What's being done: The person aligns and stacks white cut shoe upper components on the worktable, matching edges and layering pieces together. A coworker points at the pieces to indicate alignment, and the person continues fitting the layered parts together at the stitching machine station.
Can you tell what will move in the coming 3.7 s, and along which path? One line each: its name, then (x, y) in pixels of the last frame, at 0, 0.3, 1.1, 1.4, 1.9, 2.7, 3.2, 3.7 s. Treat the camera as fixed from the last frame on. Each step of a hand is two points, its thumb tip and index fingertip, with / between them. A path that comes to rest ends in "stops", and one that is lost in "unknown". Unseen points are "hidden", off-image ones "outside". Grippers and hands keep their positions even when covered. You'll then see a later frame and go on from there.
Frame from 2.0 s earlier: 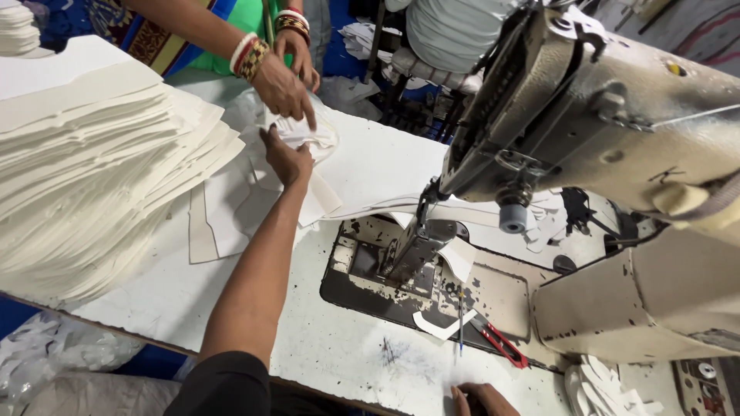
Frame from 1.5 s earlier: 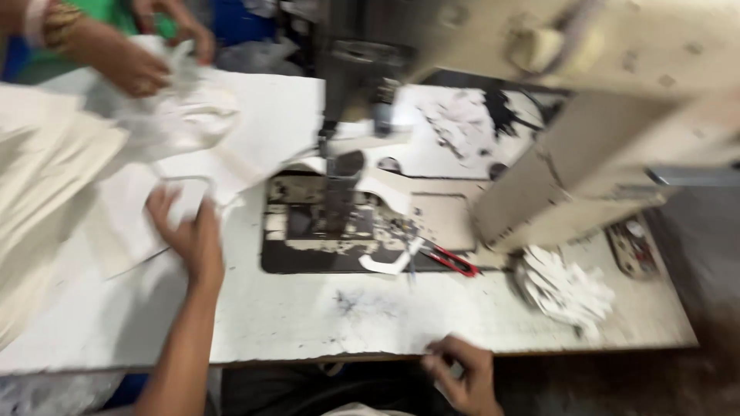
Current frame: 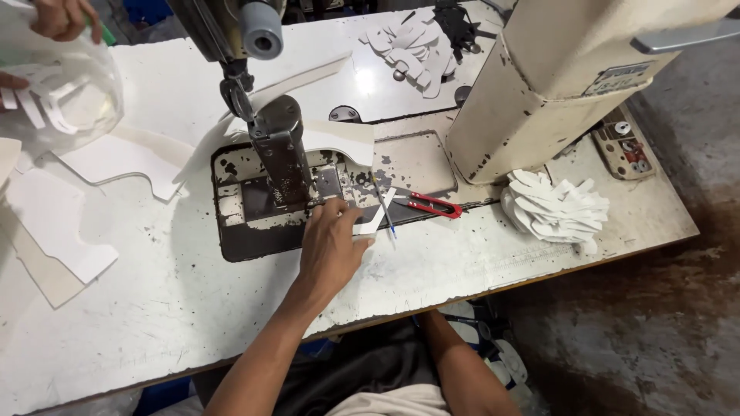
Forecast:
small white angled strip: (372, 225) (376, 216) (369, 207) (369, 211) (370, 208) (375, 211) (365, 206) (356, 231)
thin blue pen refill: (384, 210) (384, 210) (384, 210) (384, 210) (384, 210) (383, 204) (601, 268) (582, 175)
left hand: (371, 242)/(356, 213) (372, 234)/(362, 220) (364, 224)/(357, 212) (365, 223)/(360, 212) (364, 223)/(357, 205) (357, 227)/(352, 217) (339, 229)/(343, 218) (345, 224)/(339, 207)
right hand: (369, 304)/(372, 287) (391, 328)/(394, 311) (384, 285)/(385, 277) (406, 304)/(407, 298) (417, 239)/(420, 232) (395, 206)/(407, 206) (573, 239)/(580, 238) (612, 195)/(624, 186)

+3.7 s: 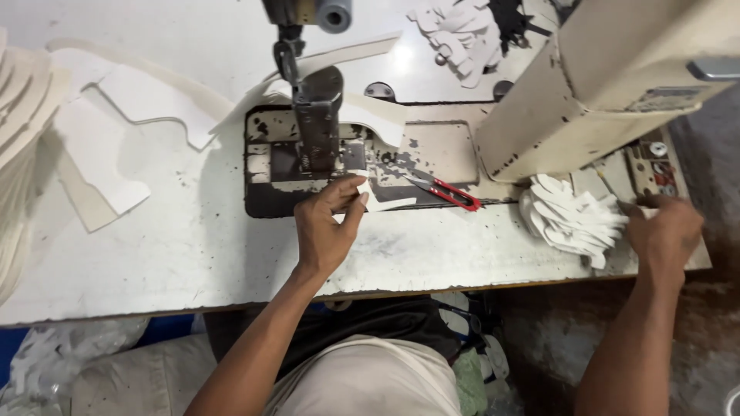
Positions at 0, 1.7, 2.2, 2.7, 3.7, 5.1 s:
small white angled strip: (373, 205) (420, 196) (401, 209) (365, 228) (268, 231) (270, 250)
plain white shoe upper with cream lining: (104, 121) (104, 121) (104, 121) (104, 121) (137, 85) (185, 145)
plain white shoe upper with cream lining: hidden hidden outside (175, 272) (186, 243) (186, 243)
right hand: (638, 213)/(652, 206) (420, 199)/(421, 202) (403, 212)/(402, 215) (373, 234)/(377, 226) (282, 250)/(280, 242) (279, 255)/(276, 247)

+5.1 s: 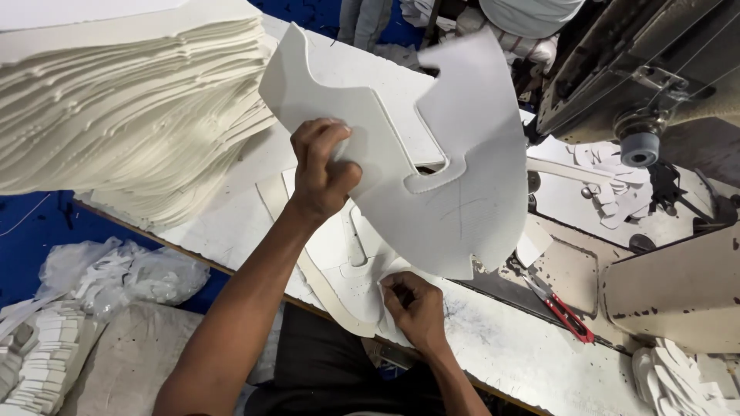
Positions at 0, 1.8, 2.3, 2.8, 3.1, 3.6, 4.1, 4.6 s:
small white angled strip: (383, 283) (377, 285) (378, 287) (374, 283) (374, 286) (387, 286) (391, 281) (398, 277)
plain white shoe upper with cream lining: (347, 260) (347, 260) (347, 260) (347, 260) (347, 260) (338, 237) (357, 235) (357, 233)
right hand: (388, 292)/(388, 284) (391, 283)/(388, 264) (388, 287)/(384, 269) (387, 286)/(385, 268) (388, 288)/(385, 270) (399, 291)/(395, 273) stops

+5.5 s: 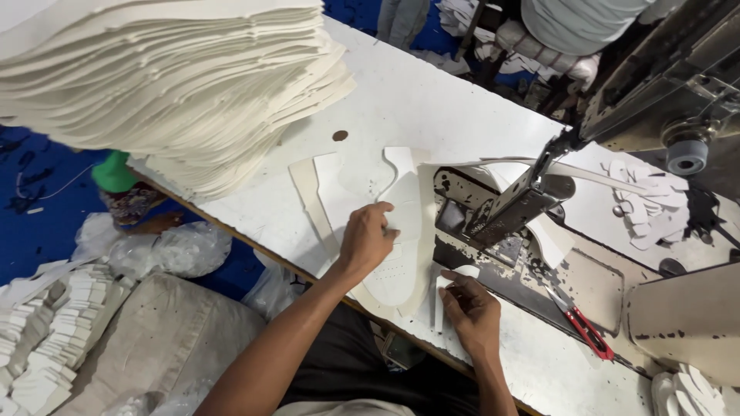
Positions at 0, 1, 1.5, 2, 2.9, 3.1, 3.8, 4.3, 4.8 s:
small white angled strip: (442, 281) (532, 303) (539, 307) stops
plain white shoe upper with cream lining: (376, 231) (385, 252) stops
perforated shoe upper with stitched overlays: hidden (442, 149) (442, 149) (442, 149) (404, 152) (406, 154) (434, 134) (286, 399) (371, 263)
translucent angled template: hidden (441, 128) (441, 128) (425, 175) (438, 213) (445, 222) (479, 286) (595, 318) (430, 278)
left hand: (394, 233)/(389, 208) (374, 237)/(373, 229) (388, 184)/(363, 172) (404, 170)/(395, 150) (385, 179)/(347, 181) (396, 179)/(340, 153) (407, 104)/(388, 57) (324, 267)/(375, 205) (392, 164)/(392, 166)
right hand: (442, 293)/(444, 275) (534, 315)/(535, 297) (542, 315)/(548, 303) (470, 285)/(481, 274) (438, 251)/(433, 255) (442, 270)/(438, 271) (475, 328)/(479, 321) (548, 340)/(558, 319) (445, 309)/(454, 300)

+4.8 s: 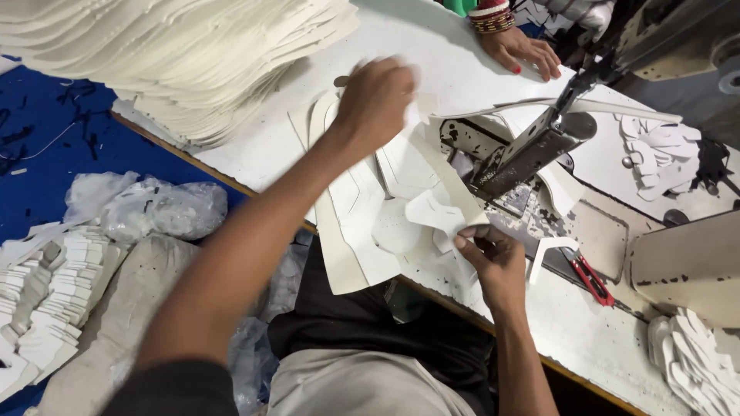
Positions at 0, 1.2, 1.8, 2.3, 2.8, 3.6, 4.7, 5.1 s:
perforated shoe upper with stitched overlays: (382, 185) (358, 130) (356, 77) (383, 98) (395, 115) (398, 109) (425, 113) (429, 106)
translucent angled template: (437, 216) (431, 212) (468, 230) (465, 209) (462, 207) (454, 200) (443, 192) (445, 178)
left hand: (402, 95)/(401, 97) (389, 136)/(366, 147) (386, 123)/(370, 119) (411, 165)/(405, 143) (414, 173)/(418, 151) (416, 166)/(423, 154) (412, 154)/(412, 143) (414, 135)/(414, 126)
right hand: (452, 246)/(461, 237) (442, 221)/(443, 203) (479, 236)/(485, 222) (476, 216)/(480, 192) (469, 211)/(480, 182) (458, 201)/(467, 173) (474, 203)/(477, 184) (471, 186)/(479, 162)

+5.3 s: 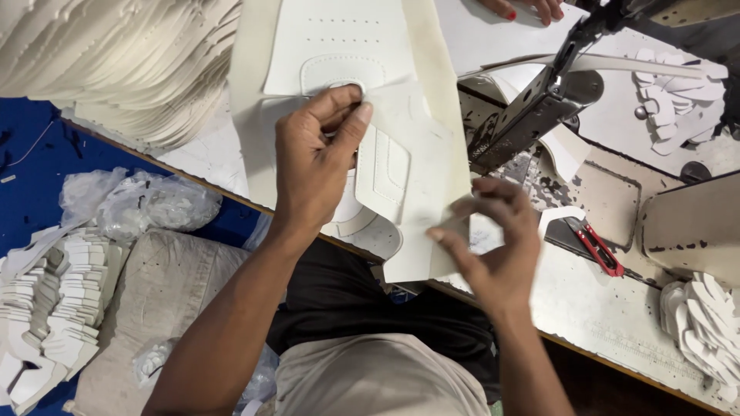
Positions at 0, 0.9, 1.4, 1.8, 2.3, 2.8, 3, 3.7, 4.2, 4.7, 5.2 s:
perforated shoe upper with stitched overlays: (353, 104) (343, 106) (335, 100) (332, 98) (329, 99) (324, 100) (324, 102) (326, 98) (352, 82) (359, 86) (384, 104)
translucent angled template: (422, 144) (422, 134) (418, 127) (415, 121) (413, 121) (408, 122) (409, 123) (407, 118) (427, 98) (434, 101) (444, 124)
left hand: (371, 108)/(369, 96) (361, 115)/(359, 105) (348, 109)/(347, 94) (344, 108)/(341, 91) (341, 110)/(334, 92) (337, 114)/(332, 99) (337, 116)/(332, 100) (338, 108)/(333, 91) (364, 82)/(361, 65) (375, 80)/(371, 69) (398, 100)/(393, 85)
right hand: (437, 226)/(462, 211) (454, 208)/(464, 210) (450, 208)/(468, 179) (423, 209)/(475, 167) (434, 206)/(464, 173) (452, 194)/(462, 179) (454, 194)/(462, 181) (452, 186)/(454, 181) (462, 173)/(459, 159) (453, 179)/(459, 159) (457, 211)/(455, 154)

